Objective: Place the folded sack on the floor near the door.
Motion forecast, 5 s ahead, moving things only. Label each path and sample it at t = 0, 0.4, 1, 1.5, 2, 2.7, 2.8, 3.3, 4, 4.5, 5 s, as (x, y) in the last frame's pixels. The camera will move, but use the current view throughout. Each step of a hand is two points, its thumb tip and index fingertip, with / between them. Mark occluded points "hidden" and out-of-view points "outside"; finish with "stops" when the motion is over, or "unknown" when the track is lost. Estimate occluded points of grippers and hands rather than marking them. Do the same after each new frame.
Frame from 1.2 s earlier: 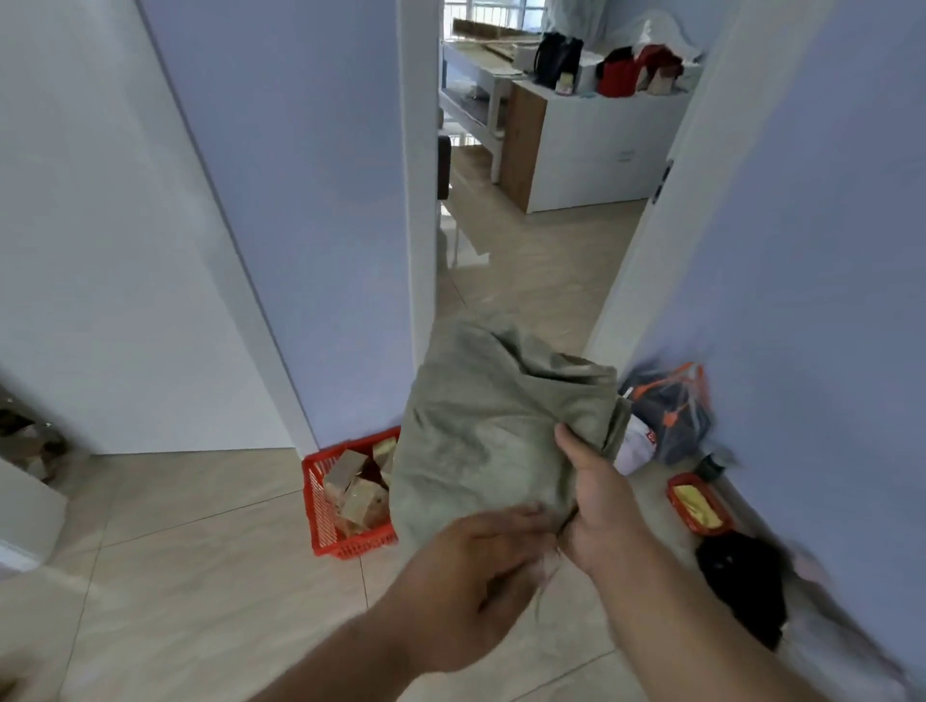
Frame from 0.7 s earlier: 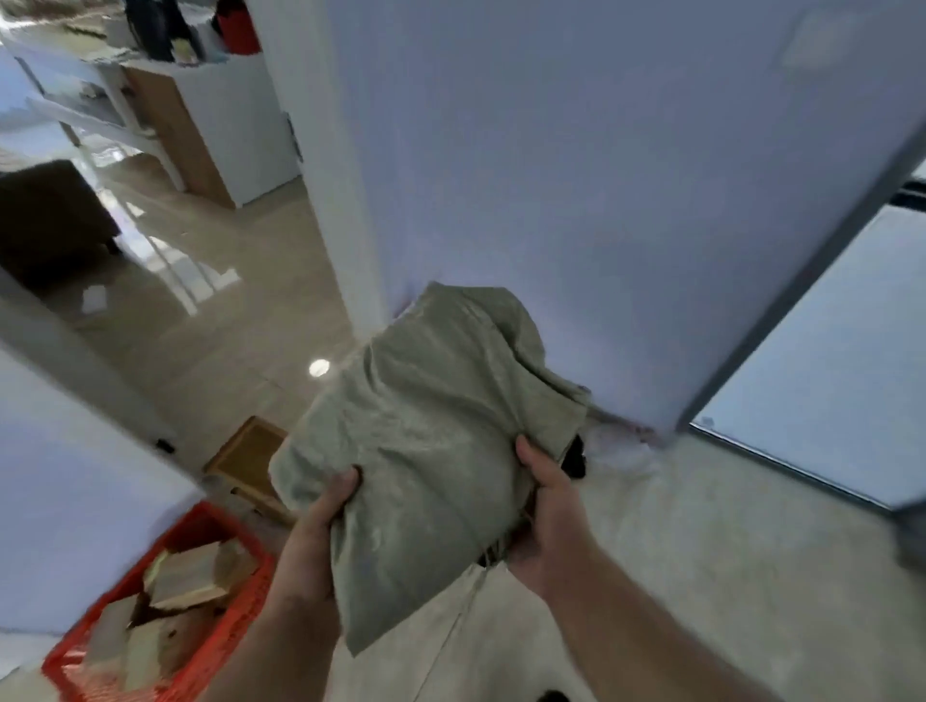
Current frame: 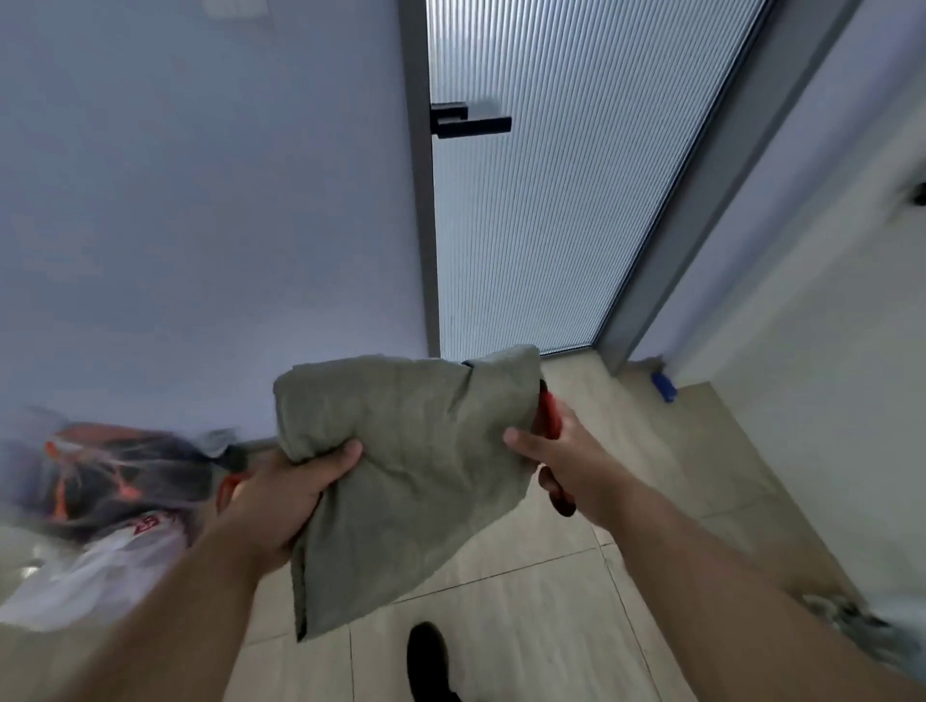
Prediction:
folded green woven sack: (405, 463) (473, 356) (612, 290) (594, 339) (572, 366) (576, 353) (576, 353) (576, 353) hidden hidden hidden
red utility knife: (553, 441) (561, 375) (674, 285) (637, 340) (608, 364) (604, 379) (598, 374) (555, 291) (501, 367) (413, 680) outside
left hand: (368, 434)/(364, 428) (468, 311)/(487, 337) (568, 289)/(557, 294) (565, 347)/(558, 346) (545, 374)/(544, 374) (555, 381)/(546, 373) (555, 374)/(547, 368) (516, 329)/(508, 331) (496, 459)/(493, 457) outside outside
right hand: (500, 430)/(520, 396) (536, 353)/(519, 368) (652, 284)/(653, 280) (623, 338)/(621, 337) (599, 362)/(598, 364) (597, 375)/(595, 375) (592, 370)/(588, 369) (556, 292)/(542, 292) (524, 365)/(512, 381) (436, 698)/(401, 681) outside

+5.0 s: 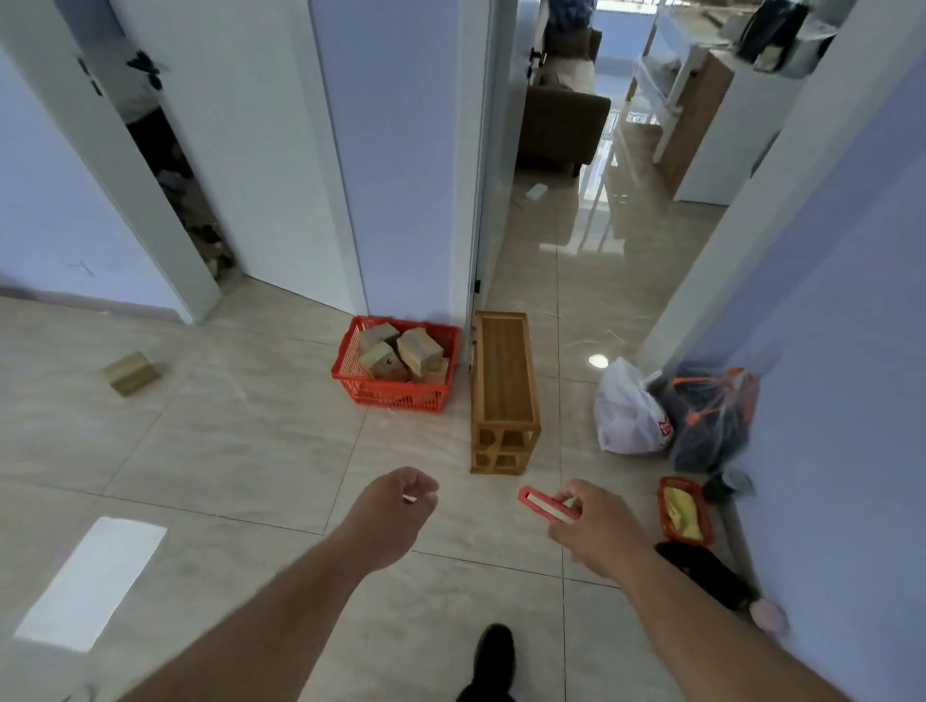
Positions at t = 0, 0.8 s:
red utility knife: (554, 507) (499, 368)
left hand: (432, 492)/(438, 489) (388, 339)/(392, 337)
right hand: (544, 526)/(550, 498) (495, 373)/(500, 374)

